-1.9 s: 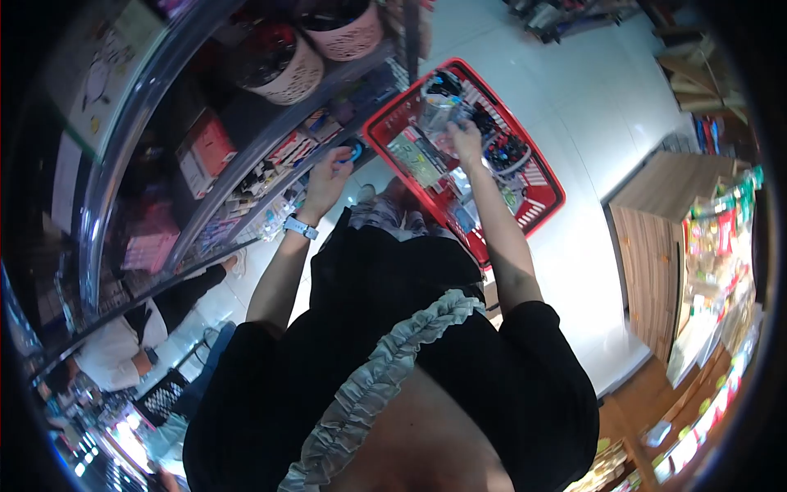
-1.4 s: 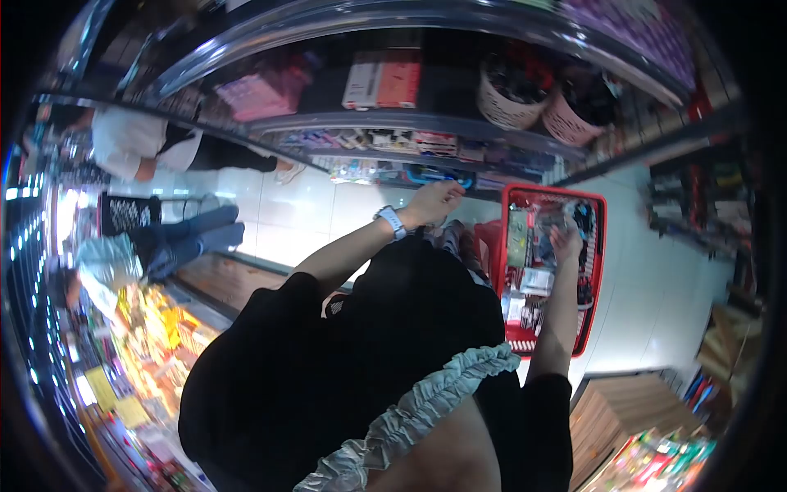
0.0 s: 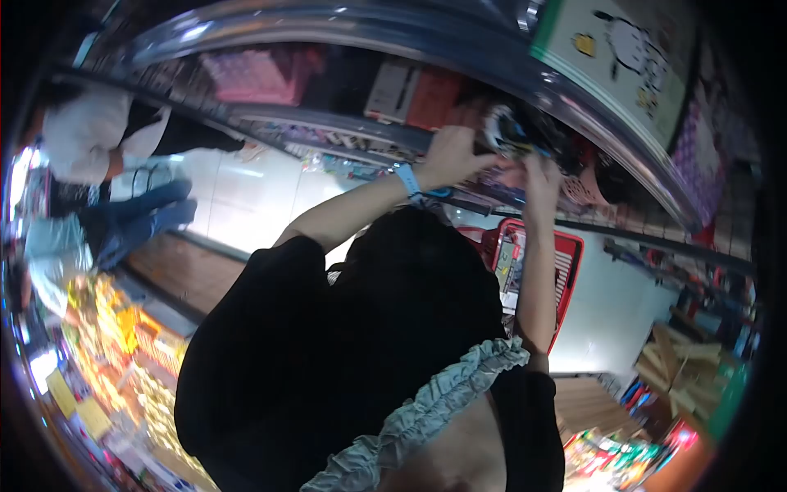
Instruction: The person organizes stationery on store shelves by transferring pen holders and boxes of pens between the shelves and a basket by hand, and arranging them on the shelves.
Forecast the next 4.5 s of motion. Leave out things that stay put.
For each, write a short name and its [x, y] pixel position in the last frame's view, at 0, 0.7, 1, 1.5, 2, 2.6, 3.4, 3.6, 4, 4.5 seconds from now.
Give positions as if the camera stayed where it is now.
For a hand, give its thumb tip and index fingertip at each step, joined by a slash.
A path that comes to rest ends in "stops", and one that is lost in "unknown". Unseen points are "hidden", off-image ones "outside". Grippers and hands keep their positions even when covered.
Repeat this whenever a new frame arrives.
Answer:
clear pen tub with black and light-blue pens: [508, 135] [474, 128] hidden hidden hidden hidden hidden hidden hidden hidden
clear pen tub with red, blue and black pens: [548, 318] [548, 318] [548, 318] [548, 318] [548, 318] [544, 316] [539, 267] [505, 202] [495, 126] [498, 118]
left hand: [500, 161]/[480, 103] [513, 114]/[505, 91] [527, 90]/[521, 69] [522, 95]/[523, 76] [512, 173]/[522, 150] [508, 259]/[519, 249] [484, 257]/[507, 207] [470, 230]/[477, 164] [485, 169]/[469, 103] [503, 136]/[486, 93]
right hand: [527, 152]/[522, 150] [496, 141]/[499, 132] [495, 168]/[496, 160] [501, 203]/[500, 198] [527, 301]/[529, 298] [545, 319]/[542, 317] [567, 281]/[557, 282] [541, 213]/[532, 215] [520, 116]/[519, 117] [507, 132]/[520, 121]

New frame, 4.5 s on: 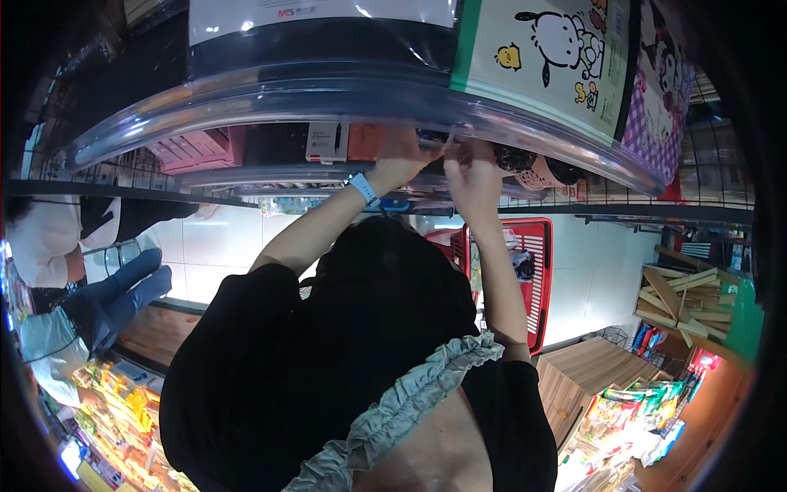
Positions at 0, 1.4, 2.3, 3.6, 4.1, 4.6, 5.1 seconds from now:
clear pen tub with red, blue and black pens: [438, 138] hidden [470, 82] hidden hidden hidden hidden
clear round pen tub with black and blue pens: [523, 266] [523, 266] [523, 266] [511, 268] [446, 190] [435, 138] [438, 135]
left hand: [447, 153]/[422, 111] [446, 95]/[423, 61] [446, 201]/[445, 171] [437, 235]/[443, 212] [408, 197]/[401, 162] [420, 163]/[405, 106] [430, 151]/[415, 108]
right hand: [450, 152]/[461, 136] [398, 194]/[398, 175] [510, 282]/[508, 277] [527, 293]/[525, 289] [474, 216]/[473, 200] [447, 155]/[445, 154] [443, 153]/[464, 130]

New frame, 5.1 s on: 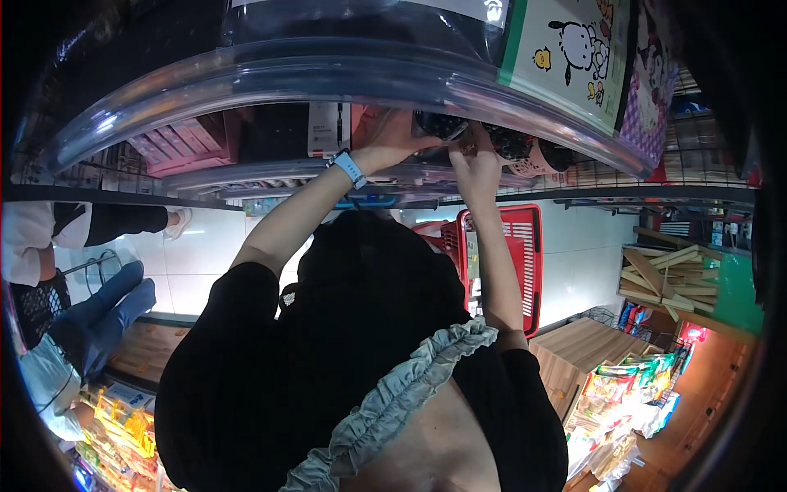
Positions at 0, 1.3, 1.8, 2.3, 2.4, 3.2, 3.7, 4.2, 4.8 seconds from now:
left hand: [438, 142]/[421, 100] [428, 122]/[422, 111] [432, 121]/[429, 105] [432, 121]/[432, 109] [432, 121]/[433, 110] [438, 128]/[437, 112] [435, 129]/[436, 118] [433, 143]/[435, 117] [431, 144]/[434, 113]
right hand: [451, 144]/[470, 121] [448, 130]/[451, 118] [463, 136]/[474, 117] [462, 121]/[471, 112] [460, 123]/[470, 110] [464, 127]/[467, 118] [464, 112]/[472, 102] [463, 113]/[463, 96] [473, 109]/[470, 95]

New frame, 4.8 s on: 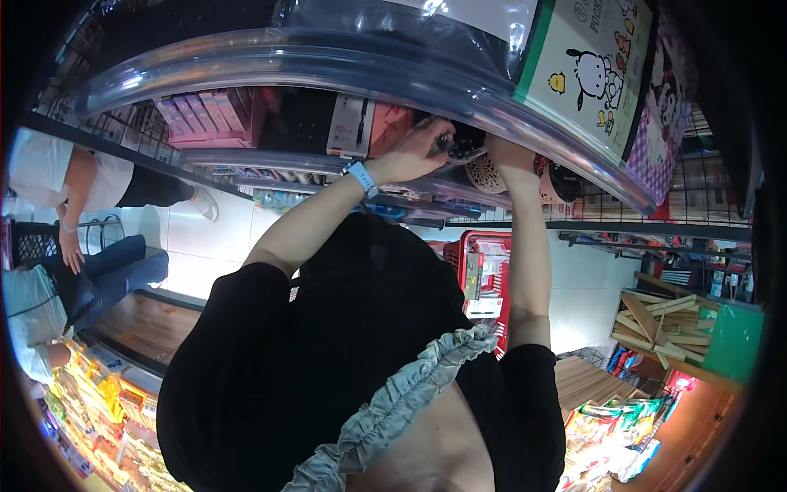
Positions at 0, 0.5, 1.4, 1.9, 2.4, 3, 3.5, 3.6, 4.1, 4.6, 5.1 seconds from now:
clear round pen tub with black and blue pens: [462, 144] [459, 147] hidden hidden hidden hidden hidden hidden hidden [439, 140] [441, 138]
left hand: [445, 156]/[451, 128] [447, 158]/[454, 130] [444, 165]/[446, 139] [443, 167]/[440, 149] [431, 160]/[435, 140] [417, 156]/[421, 137] [410, 155]/[414, 136] [412, 158]/[415, 136] [448, 158]/[448, 143] [437, 156]/[442, 126] [428, 155]/[430, 127]
right hand: [489, 129]/[487, 115] [472, 119]/[470, 107] [472, 130]/[475, 118] [483, 125]/[481, 115] [494, 130]/[492, 118] [481, 132]/[487, 114] [475, 130]/[486, 108] [472, 129]/[483, 107] [468, 124]/[486, 99] [452, 116]/[459, 102] [465, 124]/[470, 109]

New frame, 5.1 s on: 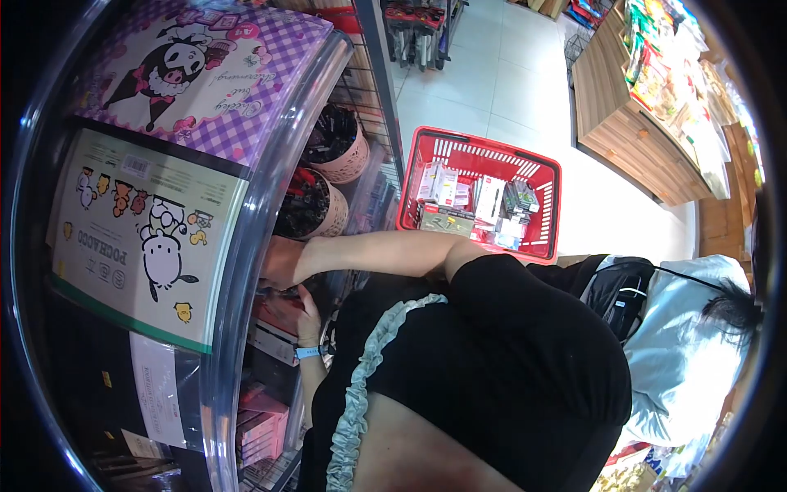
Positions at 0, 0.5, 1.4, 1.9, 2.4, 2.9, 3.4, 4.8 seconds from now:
clear round pen tub with black and blue pens: [280, 290] [281, 288] [283, 279] [289, 267] stops
left hand: [301, 289]/[275, 287] [302, 299]/[264, 297] [292, 276]/[268, 271] [289, 271]/[266, 247] stops
right hand: [262, 284]/[249, 275] [289, 273]/[273, 257] [309, 265]/[286, 257] [311, 264]/[286, 255] [310, 263]/[280, 252] stops

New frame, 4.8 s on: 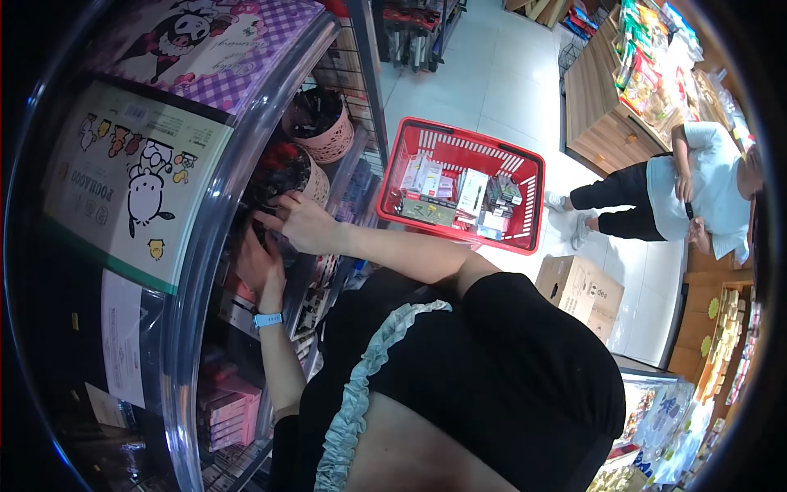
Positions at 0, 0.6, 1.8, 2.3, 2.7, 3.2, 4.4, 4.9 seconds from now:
right hand: [285, 233]/[258, 211] [285, 233]/[259, 212] [284, 234]/[257, 212] [285, 234]/[258, 213] [284, 233]/[258, 212] [284, 234]/[259, 212] [291, 227]/[272, 203] [407, 207]/[399, 187]

